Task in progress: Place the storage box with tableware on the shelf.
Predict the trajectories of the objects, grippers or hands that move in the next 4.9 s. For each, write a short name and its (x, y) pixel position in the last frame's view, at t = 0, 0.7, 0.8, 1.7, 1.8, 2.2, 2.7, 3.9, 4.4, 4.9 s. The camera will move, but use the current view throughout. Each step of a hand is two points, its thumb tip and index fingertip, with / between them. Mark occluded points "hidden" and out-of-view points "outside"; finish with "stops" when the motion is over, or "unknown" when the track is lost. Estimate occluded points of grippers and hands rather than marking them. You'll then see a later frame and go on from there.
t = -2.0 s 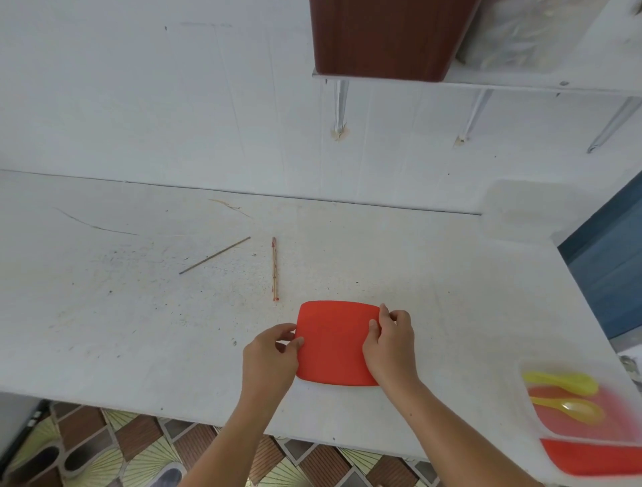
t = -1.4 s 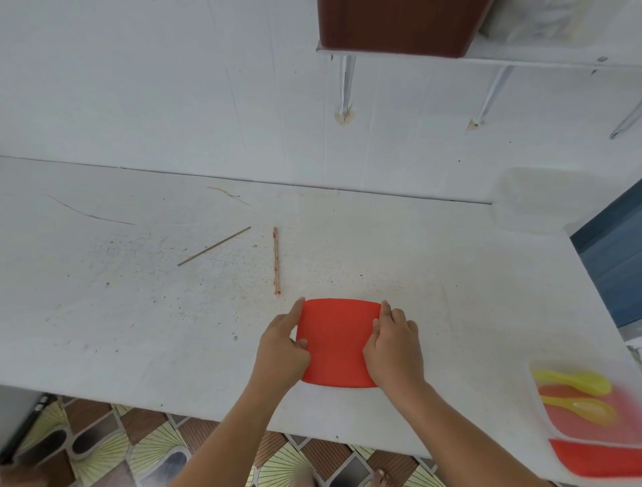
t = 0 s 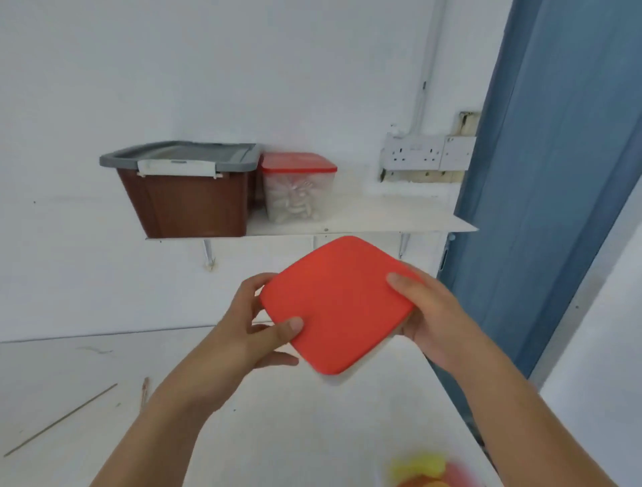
red-lidded container of green utensils: (339, 304) (376, 197) (373, 194) (363, 194) stops
clear container with yellow spoons: (426, 470) (426, 470) (426, 470) (426, 470) (426, 470) (405, 479) outside outside outside outside
red lid of yellow-spoon container: (433, 480) (433, 480) (433, 480) (433, 480) (433, 480) outside (452, 374) (370, 475) (371, 485) (370, 476)
left hand: (305, 325)/(288, 278) (380, 206)/(353, 190) (370, 204)/(350, 194) (447, 466)/(413, 391) outside/(415, 422) outside/(382, 428) outside/(348, 430) (314, 482)/(321, 449) (314, 480)/(318, 446) (315, 465)/(323, 451)
right hand: (384, 279)/(374, 268) (391, 196)/(394, 181) (390, 204)/(393, 178) (470, 365)/(460, 356) (484, 447)/(468, 436) outside (484, 385)/(485, 375) (414, 455)/(407, 436) (422, 476)/(414, 448) (414, 465)/(406, 437)

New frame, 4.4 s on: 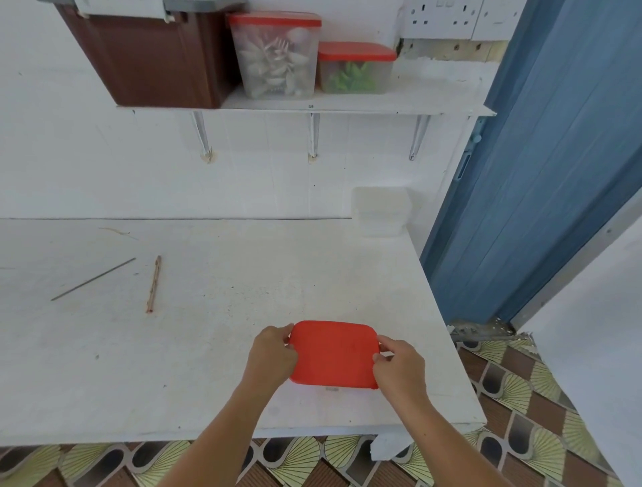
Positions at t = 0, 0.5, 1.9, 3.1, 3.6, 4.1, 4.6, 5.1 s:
clear container with yellow spoons: (334, 386) (334, 383) (338, 383) (334, 361) (329, 357) (345, 327) outside (362, 36)
red lid of yellow-spoon container: (334, 353) (335, 346) (340, 348) (334, 351) (329, 346) (343, 300) outside (359, 13)
left hand: (284, 344)/(293, 321) (288, 334)/(298, 326) (303, 327)/(313, 319) (291, 368)/(289, 366) (304, 371)/(302, 330) (335, 356)/(327, 299) outside (342, 25)/(332, 16)
right hand: (380, 353)/(380, 332) (377, 344)/(375, 324) (376, 334)/(370, 333) (352, 358)/(363, 326) (335, 386)/(361, 326) (348, 356)/(365, 289) outside (382, 27)/(383, 6)

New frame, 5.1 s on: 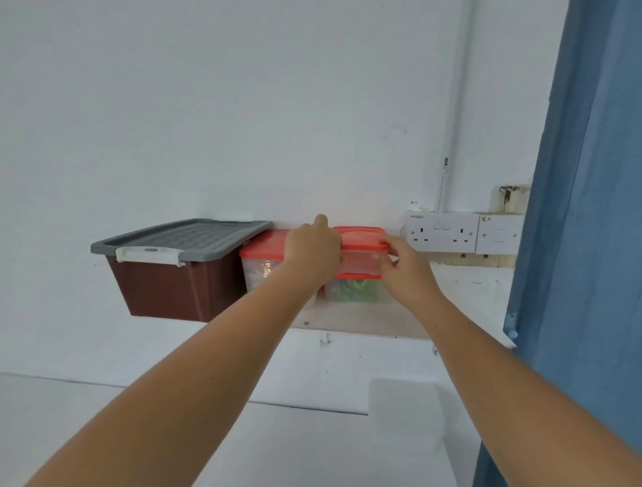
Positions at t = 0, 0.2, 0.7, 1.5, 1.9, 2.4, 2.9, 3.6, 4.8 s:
brown storage box: (176, 285) (176, 285) (176, 285) (47, 402) outside outside outside outside outside
grey storage box lid: (183, 238) (183, 238) (183, 238) (82, 303) outside outside outside (329, 479) outside
thin bare wooden chopstick: (56, 476) (56, 476) (56, 476) (56, 476) (56, 476) (56, 476) (56, 476) (56, 476) (72, 464)
wrapped pair of chopsticks: (118, 484) (118, 484) (118, 484) (118, 484) (118, 484) (118, 484) (118, 484) hidden outside
left hand: (339, 253)/(332, 244) (335, 251)/(332, 240) (96, 200)/(90, 214) outside outside outside outside (113, 477)/(141, 454) (61, 468)/(57, 475)
right hand: (375, 254)/(377, 237) (375, 254)/(377, 237) (212, 237)/(230, 263) (82, 322)/(61, 328) outside outside outside outside (122, 472)/(116, 470)

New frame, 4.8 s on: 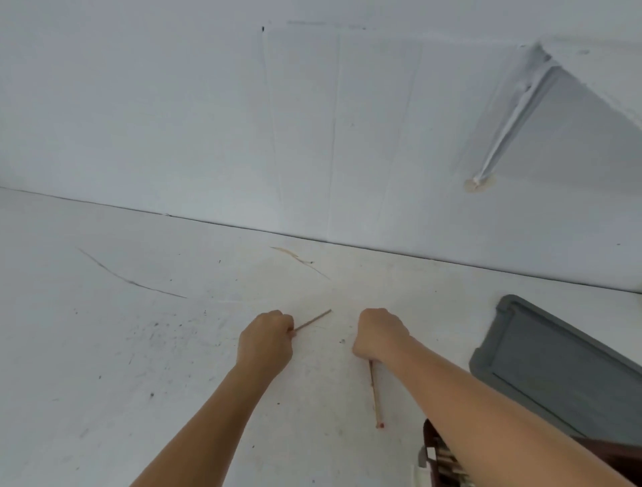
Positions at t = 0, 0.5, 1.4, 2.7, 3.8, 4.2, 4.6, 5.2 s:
brown storage box: (451, 460) (451, 460) (451, 460) outside outside outside outside outside
grey storage box lid: (567, 372) (567, 372) (565, 383) outside outside outside outside outside
thin bare wooden chopstick: (299, 327) (382, 326) hidden hidden hidden hidden hidden hidden
wrapped pair of chopsticks: (374, 387) (529, 350) hidden hidden hidden hidden hidden hidden
left hand: (286, 330)/(286, 337) (365, 337)/(368, 342) (540, 347)/(524, 323) outside outside/(431, 467) outside outside outside
right hand: (372, 344)/(368, 343) (508, 329)/(515, 285) outside outside outside outside outside/(627, 421) outside

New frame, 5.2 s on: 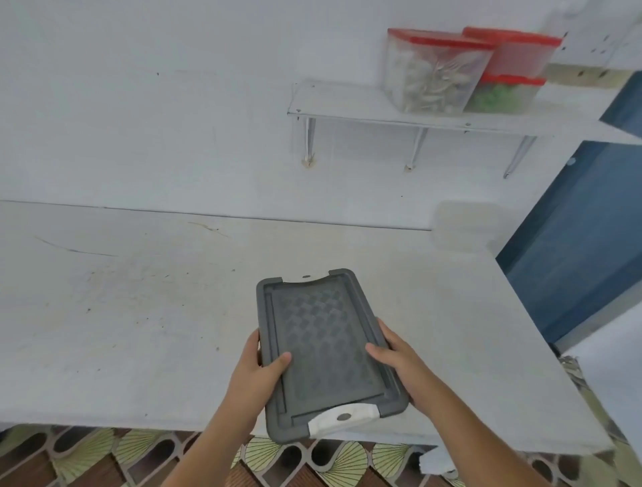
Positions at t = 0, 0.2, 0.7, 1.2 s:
brown storage box: (329, 372) (326, 368) (356, 264) (334, 92)
grey storage box lid: (326, 346) (325, 347) (365, 121) outside
left hand: (290, 350)/(277, 327) (286, 344)/(279, 320) (217, 70)/outside outside
right hand: (366, 347)/(361, 321) (376, 351)/(369, 317) (505, 101)/(492, 109) (420, 0)/(416, 5)

